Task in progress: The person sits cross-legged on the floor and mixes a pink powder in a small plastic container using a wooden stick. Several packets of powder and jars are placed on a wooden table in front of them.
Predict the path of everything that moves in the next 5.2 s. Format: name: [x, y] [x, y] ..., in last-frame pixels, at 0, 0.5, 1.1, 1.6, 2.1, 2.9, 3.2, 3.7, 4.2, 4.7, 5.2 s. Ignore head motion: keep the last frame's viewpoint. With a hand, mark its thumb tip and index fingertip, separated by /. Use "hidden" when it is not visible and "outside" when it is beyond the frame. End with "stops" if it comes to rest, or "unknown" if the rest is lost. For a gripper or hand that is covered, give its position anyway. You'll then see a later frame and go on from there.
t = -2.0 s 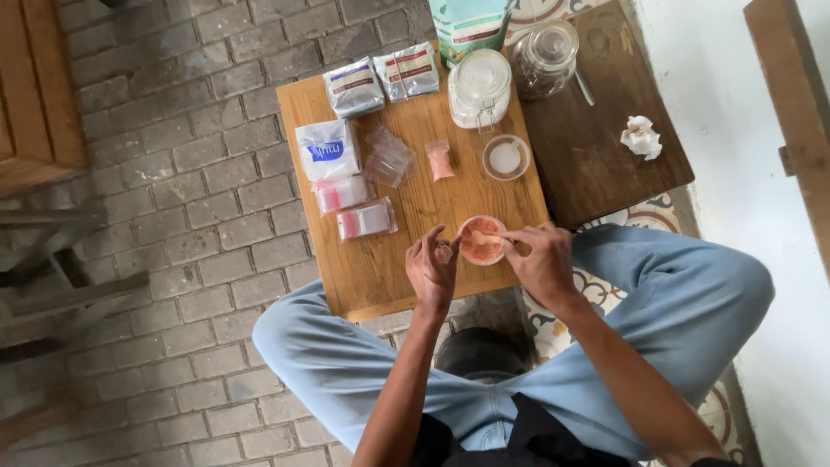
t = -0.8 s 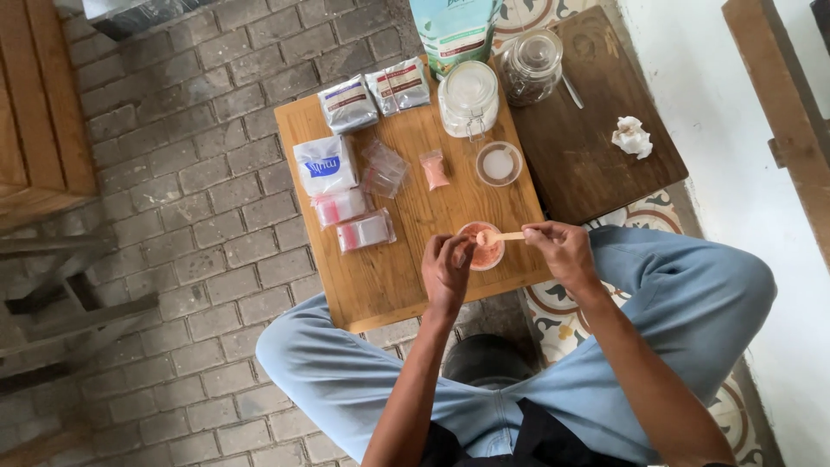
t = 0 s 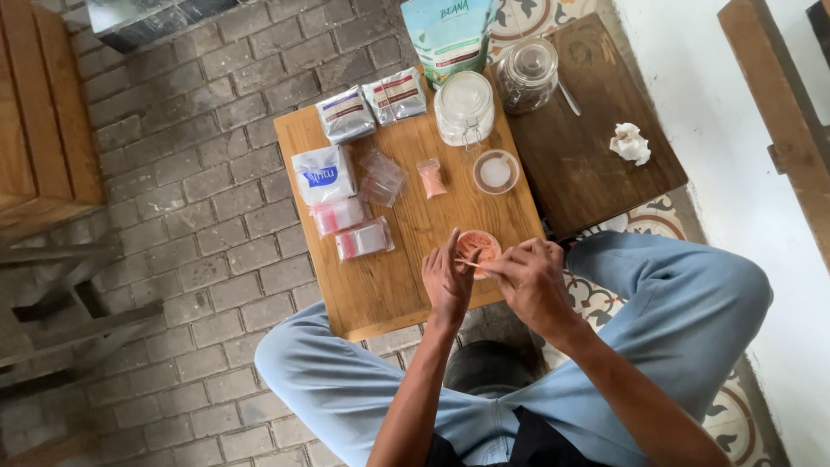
small wooden spoon: [475, 265] [494, 254] [481, 247] [476, 253] [481, 246] [484, 253] [479, 250] [482, 246] [477, 246] [472, 253] [471, 257]
small clear zip bag: [458, 266] [447, 265] [438, 269] [434, 268] [432, 269] [431, 272] [429, 274] [434, 281] [429, 283] stops
left hand: [483, 249]/[460, 230] [469, 253]/[442, 234] [459, 259]/[430, 243] [456, 258]/[427, 243] [456, 261]/[420, 243] [456, 263]/[419, 244] [454, 264]/[416, 246] [456, 274]/[424, 253] [451, 276]/[419, 255] [454, 277]/[421, 254] [445, 275]/[415, 256]
right hand: [486, 271]/[482, 269] [497, 259]/[497, 260] [482, 252]/[483, 252] [482, 253]/[481, 255] [489, 248]/[482, 247] [490, 258]/[486, 260] [482, 258]/[485, 260] [489, 252]/[487, 253] [486, 257]/[483, 261] [482, 255]/[474, 260] [484, 258]/[474, 266]

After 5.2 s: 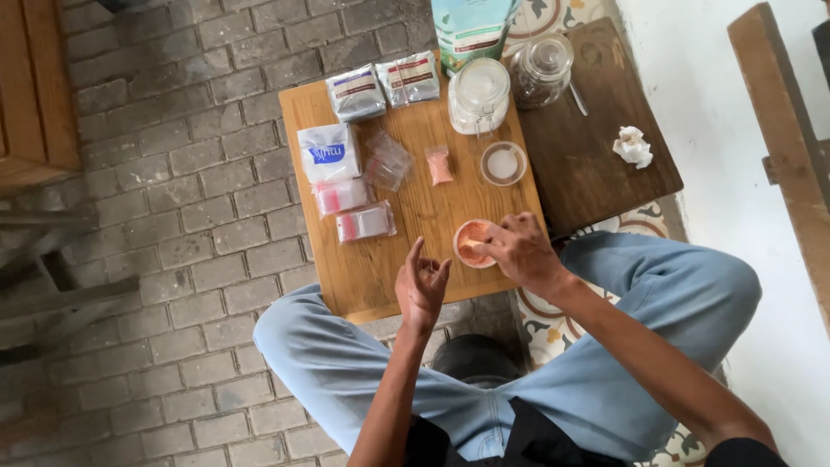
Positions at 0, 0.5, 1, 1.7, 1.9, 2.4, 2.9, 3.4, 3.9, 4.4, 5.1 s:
small wooden spoon: [477, 244] [485, 240] [485, 246] [483, 246] [490, 241] [514, 226] [507, 229] [496, 242] [500, 243] [488, 255] [499, 246]
small clear zip bag: [428, 267] [432, 265] [433, 265] [435, 264] [442, 262] [456, 252] [462, 245] [468, 247] [474, 246] [473, 253] [461, 251]
left hand: [449, 261]/[421, 240] [452, 260]/[426, 235] [451, 258]/[428, 236] [454, 255]/[432, 237] [461, 254]/[438, 234] [479, 246]/[453, 223] [482, 242]/[455, 215] [481, 246]/[463, 212] [493, 250]/[471, 212] [499, 249]/[478, 214] [485, 246]/[453, 219]
right hand: [490, 245]/[479, 253] [487, 245]/[486, 243] [485, 249]/[487, 248] [482, 248]/[479, 245] [498, 241]/[496, 240] [529, 226]/[526, 222] [527, 226]/[525, 222] [517, 236]/[515, 233] [509, 241]/[509, 241] [501, 269]/[500, 270] [510, 241]/[505, 245]

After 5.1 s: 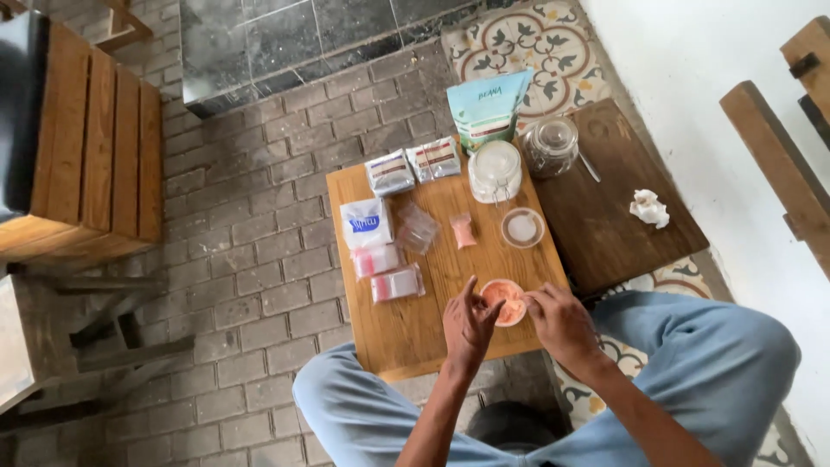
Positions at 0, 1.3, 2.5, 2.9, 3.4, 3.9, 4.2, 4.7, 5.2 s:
small wooden spoon: [517, 301] hidden [511, 298] [504, 297] [502, 290] [500, 286] [502, 288] [501, 292] [523, 285]
small clear zip bag: [481, 306] [496, 312] [469, 314] [463, 315] [466, 315] [468, 316] [466, 318] [468, 316] [474, 311]
left hand: [503, 301]/[472, 276] [520, 307]/[512, 299] [489, 299]/[473, 313] [481, 300]/[466, 314] [483, 300]/[469, 313] [484, 303]/[471, 311] [484, 305]/[466, 316] [485, 304]/[468, 314] [494, 303]/[477, 309]
right hand: [527, 297]/[523, 300] [505, 312]/[511, 303] [516, 307]/[511, 302] [503, 302]/[500, 298] [508, 296]/[504, 292] [512, 294]/[505, 288] [511, 291]/[507, 285] [509, 293]/[508, 286] [542, 279]/[540, 276]

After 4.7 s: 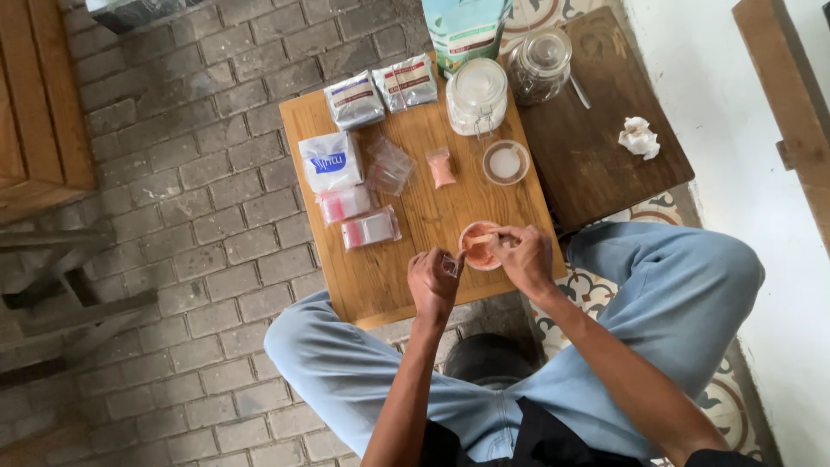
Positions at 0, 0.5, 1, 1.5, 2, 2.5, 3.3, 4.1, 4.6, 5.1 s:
small wooden spoon: [484, 239] [507, 231] [498, 247] [490, 251] [496, 253] [491, 245] [477, 248] [480, 240] [484, 239] [501, 234]
small clear zip bag: [450, 266] [456, 261] [465, 257] [465, 256] [454, 265] [448, 267] [448, 263] [433, 267] [433, 269] [451, 262]
left hand: [467, 253]/[449, 264] [478, 251]/[459, 259] [469, 248]/[462, 255] [479, 251]/[465, 252] [477, 253]/[459, 261] [469, 256]/[454, 261] [470, 254]/[454, 259] [457, 253]/[443, 259] [457, 256]/[444, 263] [475, 251]/[457, 257]
right hand: [493, 239]/[492, 233] [528, 224]/[526, 221] [517, 243]/[518, 237] [509, 261]/[508, 258] [510, 249]/[504, 245] [502, 248]/[500, 246] [484, 256]/[478, 255] [489, 243]/[483, 236] [502, 239]/[496, 235] [526, 228]/[523, 223]

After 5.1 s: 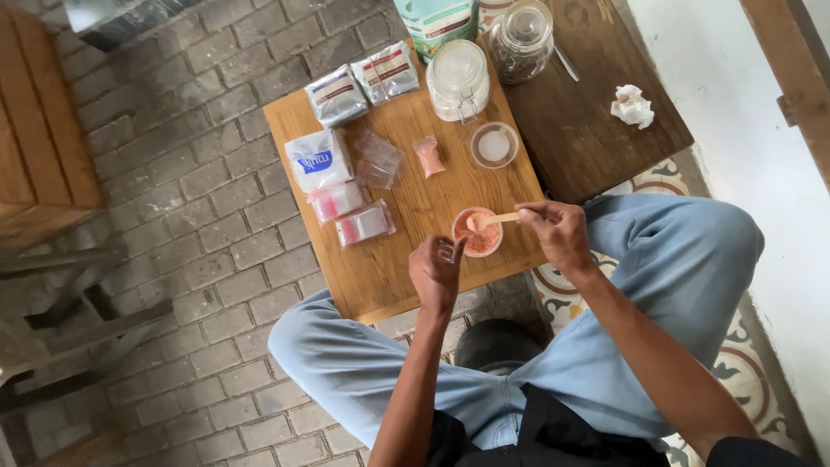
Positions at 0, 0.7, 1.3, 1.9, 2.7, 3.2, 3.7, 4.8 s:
small wooden spoon: [493, 219] [469, 248] [486, 234] [483, 225] [495, 218] [492, 224] [468, 246] [481, 224]
right hand: [517, 211]/[514, 206] [487, 254]/[482, 255] [491, 236]/[488, 234] [485, 225]/[486, 224] [512, 216]/[510, 210] [513, 216]/[511, 210] [485, 254]/[485, 256] [489, 223]/[487, 220]

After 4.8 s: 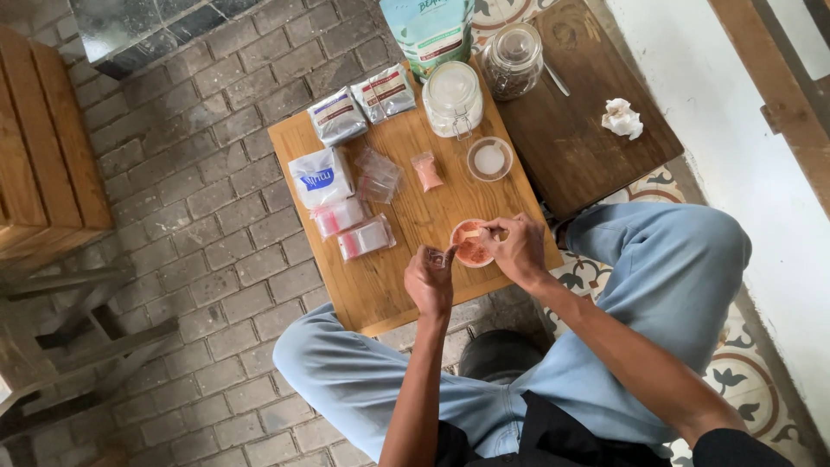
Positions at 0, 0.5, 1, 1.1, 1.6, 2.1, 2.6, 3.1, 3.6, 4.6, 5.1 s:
small wooden spoon: [476, 233] [480, 232] [495, 227] [489, 232] [461, 258] [479, 241] [482, 241] [481, 239] [479, 249] [487, 233] [468, 238]
small clear zip bag: [437, 259] [435, 259] [446, 257] [447, 254] [450, 254] [449, 269] [441, 273] [445, 268] [454, 263] [435, 273] [441, 270]
left hand: [460, 247]/[439, 258] [459, 247]/[439, 258] [469, 244]/[449, 255] [467, 244]/[449, 252] [472, 243]/[452, 252] [465, 251]/[451, 266] [457, 254]/[444, 270] [461, 249]/[449, 257] [465, 247]/[461, 242] [458, 255]/[447, 263] [462, 255]/[446, 266]
right hand: [484, 232]/[482, 229] [495, 226]/[493, 222] [511, 222]/[512, 217] [506, 229]/[508, 222] [479, 267]/[478, 271] [486, 240]/[490, 246] [491, 247]/[493, 249] [488, 244]/[488, 247] [482, 247]/[489, 252] [490, 230]/[485, 228] [475, 238]/[473, 236]

